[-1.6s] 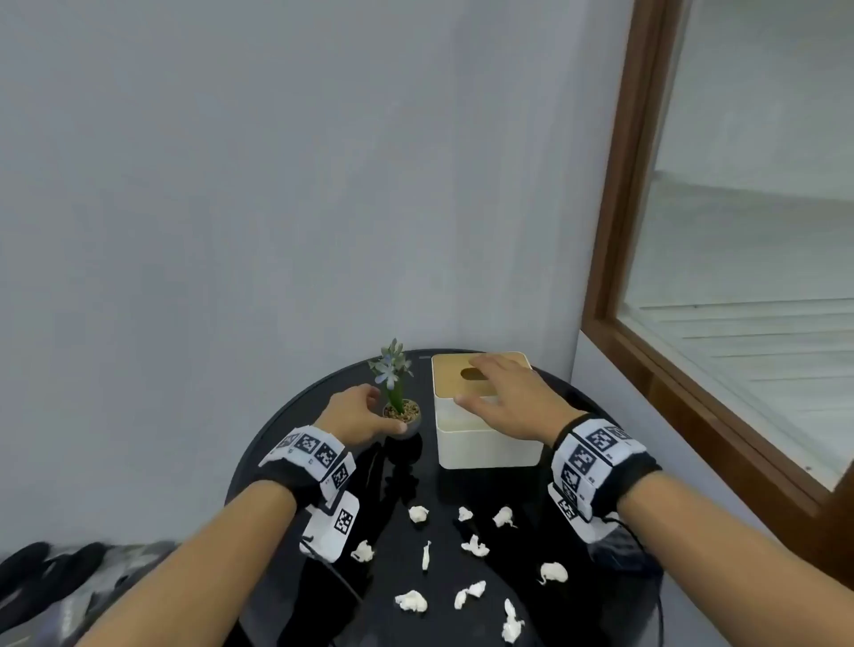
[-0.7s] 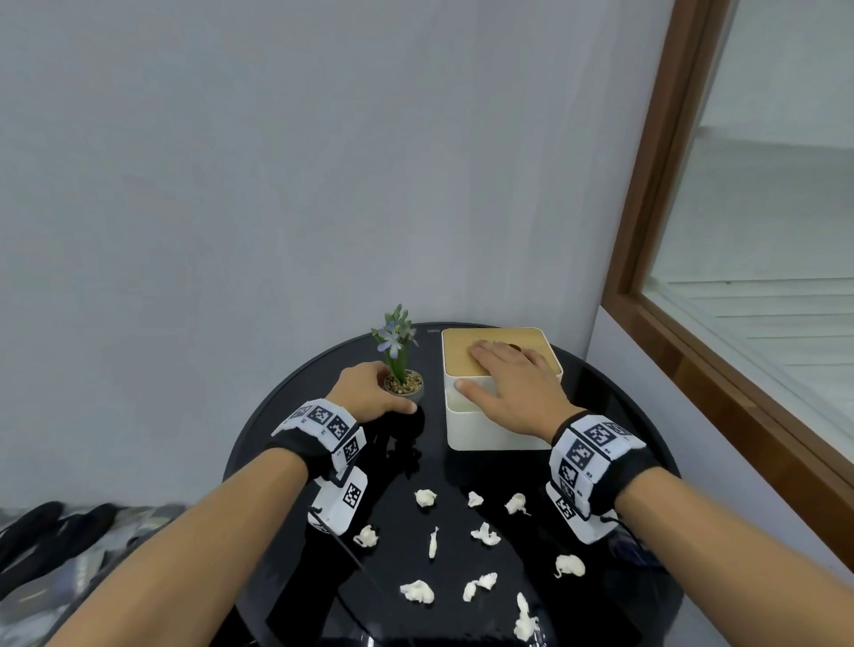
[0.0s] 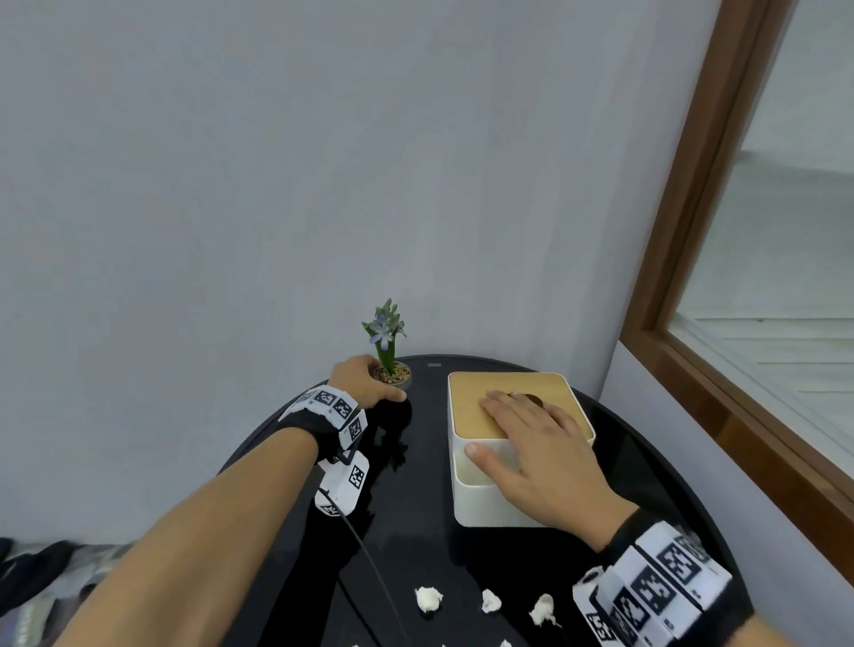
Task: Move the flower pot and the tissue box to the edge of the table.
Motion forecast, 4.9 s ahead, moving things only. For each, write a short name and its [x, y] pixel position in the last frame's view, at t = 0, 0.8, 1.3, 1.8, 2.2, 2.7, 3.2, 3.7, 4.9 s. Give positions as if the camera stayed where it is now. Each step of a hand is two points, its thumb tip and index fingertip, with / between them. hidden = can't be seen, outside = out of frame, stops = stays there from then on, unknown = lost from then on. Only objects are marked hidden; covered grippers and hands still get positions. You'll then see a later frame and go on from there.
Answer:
white tissue box with wooden lid: [514, 447] [514, 447] [514, 447] [514, 447] [516, 447] [514, 440] [492, 389] [473, 371] [472, 369]
left hand: [409, 398]/[387, 379] [406, 386]/[387, 365] [404, 391]/[370, 372] [467, 445]/[439, 394] [505, 502]/[474, 424] [497, 485]/[478, 420] [477, 423]/[461, 373] [456, 395]/[440, 359] [450, 408]/[421, 369]
right hand: [474, 440]/[480, 394] [475, 441]/[480, 394] [475, 443]/[480, 395] [525, 465]/[550, 396] [540, 513]/[572, 424] [546, 494]/[570, 419] [520, 423]/[540, 371] [495, 397]/[516, 354] [507, 422]/[518, 375]

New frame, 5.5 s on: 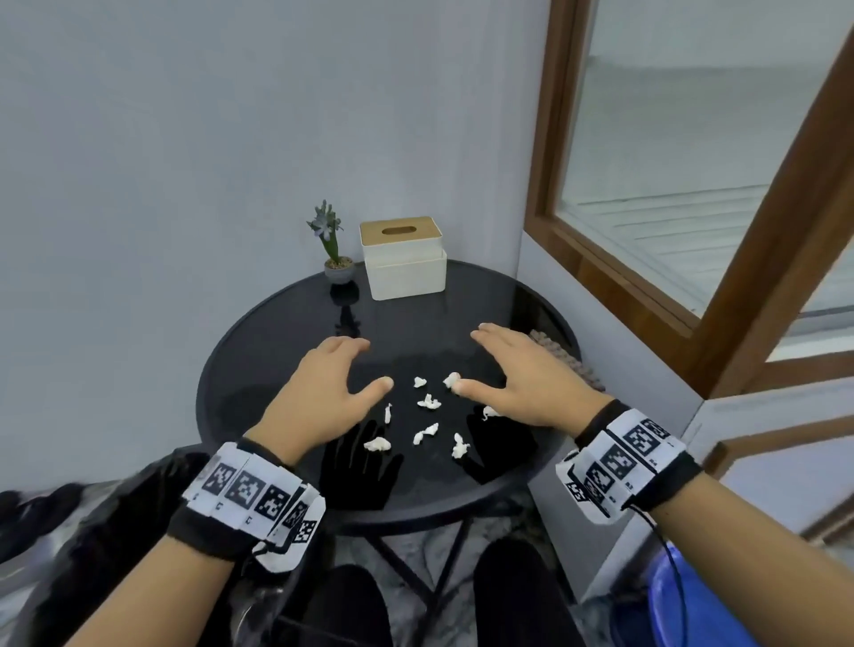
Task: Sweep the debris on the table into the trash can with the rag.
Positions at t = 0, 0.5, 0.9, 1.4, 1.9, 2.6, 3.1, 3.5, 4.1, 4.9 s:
gray checkered rag: [560, 355] [560, 355] [521, 356] [500, 377] [430, 395] [462, 376] [417, 391] [461, 379] [464, 417] [383, 402]
crumpled white paper scrap: [451, 380] [451, 380] [451, 380] [451, 380] [451, 380] [451, 380] [402, 412] [398, 413] [398, 413] hidden
crumpled white paper scrap: [428, 402] [428, 402] [428, 402] [428, 402] [415, 416] [418, 418] [415, 421] [416, 423] [416, 423] hidden
crumpled white paper scrap: [378, 444] [378, 444] [378, 444] [378, 444] [378, 444] [378, 444] [378, 444] [378, 444] [378, 444] [350, 454]
crumpled white paper scrap: [490, 412] [490, 412] [490, 412] [490, 412] [437, 435] [435, 436] [435, 436] [435, 436] [435, 436] hidden
left hand: [390, 377]/[370, 339] [374, 468]/[356, 422] [373, 485]/[350, 443] [373, 490]/[359, 455] [371, 491]/[352, 450] [372, 491]/[352, 449] [369, 491]/[353, 452] [371, 492]/[355, 452] [356, 485]/[329, 441] [335, 487]/[306, 448]
right hand: [457, 384]/[475, 328] [482, 435]/[494, 380] [524, 365]/[527, 342] [504, 390]/[504, 360] [450, 411]/[431, 393] [467, 389]/[468, 365] [435, 409]/[419, 383] [487, 382]/[474, 374] [466, 430]/[465, 395] [378, 435]/[382, 412]

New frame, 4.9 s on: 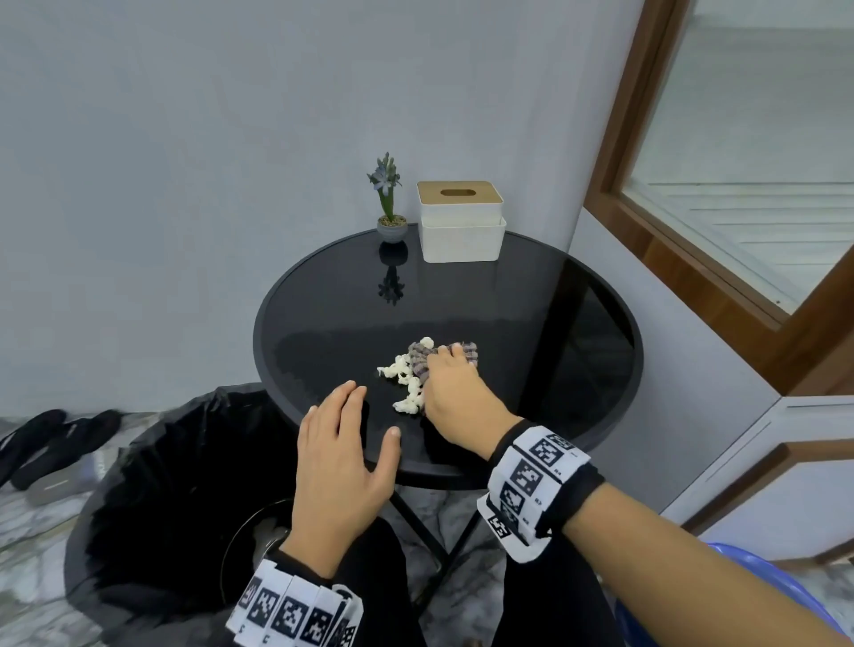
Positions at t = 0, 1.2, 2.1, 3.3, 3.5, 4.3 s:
gray checkered rag: [444, 358] [437, 328] [450, 348] [345, 350] [323, 350] [221, 329]
left hand: [393, 433]/[364, 393] [393, 433]/[367, 394] [346, 408]/[328, 370] [278, 420]/[256, 382] [257, 426]/[239, 392] [202, 442]/[182, 416]
right hand: [433, 390]/[436, 369] [458, 332]/[438, 328] [457, 368]/[452, 341] [326, 389]/[342, 345] [305, 384]/[322, 343] [243, 325]/[234, 327]

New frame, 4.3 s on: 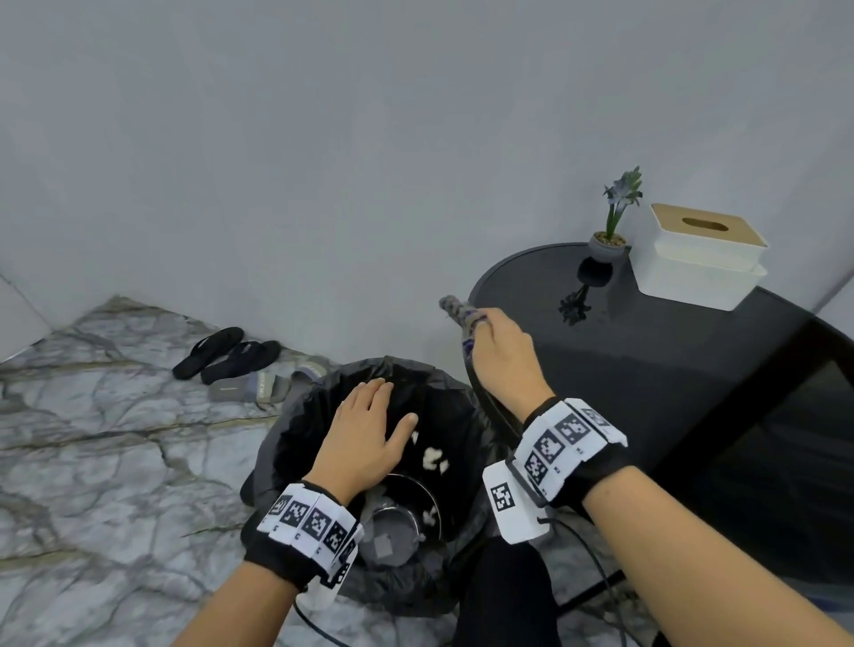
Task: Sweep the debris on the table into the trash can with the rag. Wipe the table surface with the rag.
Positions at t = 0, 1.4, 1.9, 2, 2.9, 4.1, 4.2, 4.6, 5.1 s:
gray checkered rag: [463, 316] [533, 350] [552, 377] [569, 375] [547, 404] [637, 400] [644, 383] [616, 377] [655, 382]
left hand: [413, 415]/[389, 382] [489, 402]/[469, 359] [495, 406]/[477, 361] [500, 406]/[479, 360] [506, 408]/[486, 358] [569, 424]/[536, 368] [588, 432]/[549, 370] [594, 435]/[553, 375] [593, 438]/[556, 374]
right hand: [489, 319]/[472, 317] [518, 373]/[521, 345] [552, 406]/[542, 368] [569, 403]/[558, 368] [552, 449]/[537, 399] [631, 430]/[626, 387] [629, 409]/[631, 372] [613, 410]/[601, 371] [636, 412]/[637, 375]

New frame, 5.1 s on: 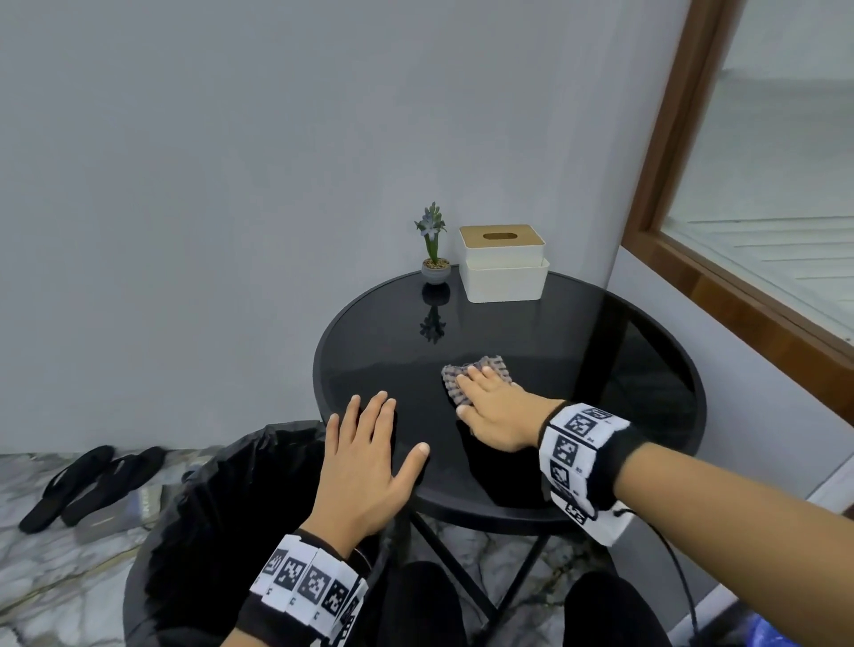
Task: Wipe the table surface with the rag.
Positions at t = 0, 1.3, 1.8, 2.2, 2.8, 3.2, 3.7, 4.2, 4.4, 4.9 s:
gray checkered rag: [474, 378] [511, 433] [528, 371] [520, 392] [534, 399] [542, 390] [578, 429] [585, 419] [590, 386] [597, 388]
left hand: [420, 444]/[391, 397] [422, 443]/[390, 395] [480, 442]/[447, 393] [478, 447]/[446, 400] [483, 450]/[451, 404] [479, 449]/[447, 403] [481, 452]/[450, 403] [505, 445]/[472, 396] [533, 449]/[501, 401] [534, 456]/[501, 410]
right hand: [462, 408]/[463, 375] [519, 472]/[500, 427] [520, 392]/[519, 365] [528, 423]/[512, 387] [542, 432]/[526, 395] [541, 418]/[530, 383] [599, 464]/[569, 423] [606, 452]/[577, 412] [601, 409]/[591, 370] [608, 411]/[590, 377]

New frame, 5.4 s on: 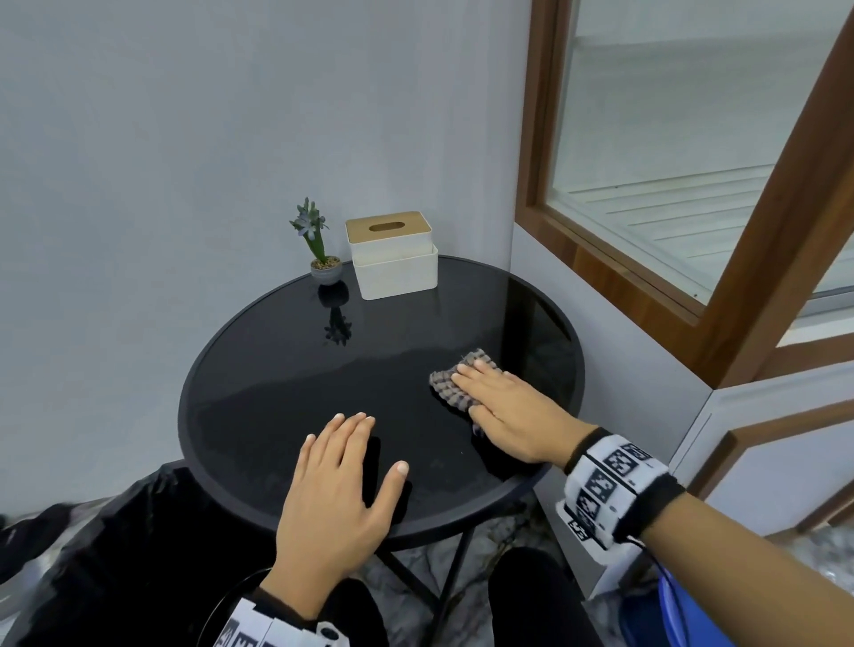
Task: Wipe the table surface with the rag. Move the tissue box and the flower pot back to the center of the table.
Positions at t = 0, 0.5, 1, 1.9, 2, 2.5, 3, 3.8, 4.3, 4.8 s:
gray checkered rag: [463, 380] [486, 368] [438, 427] [513, 350] [516, 345] [519, 339] [519, 339] [519, 342] [538, 366] [538, 366]
left hand: [400, 468]/[373, 422] [409, 470]/[381, 424] [394, 464]/[370, 424] [401, 472]/[372, 426] [401, 471]/[373, 426] [406, 470]/[375, 424] [407, 470]/[370, 423] [397, 452]/[362, 397] [380, 349]/[343, 298] [379, 281]/[348, 268]
right hand: [475, 403]/[456, 371] [493, 384]/[480, 356] [450, 465]/[420, 425] [515, 372]/[500, 341] [513, 368]/[501, 336] [512, 361]/[505, 329] [512, 364]/[507, 330] [510, 365]/[512, 331] [477, 335]/[486, 295] [421, 275]/[434, 255]

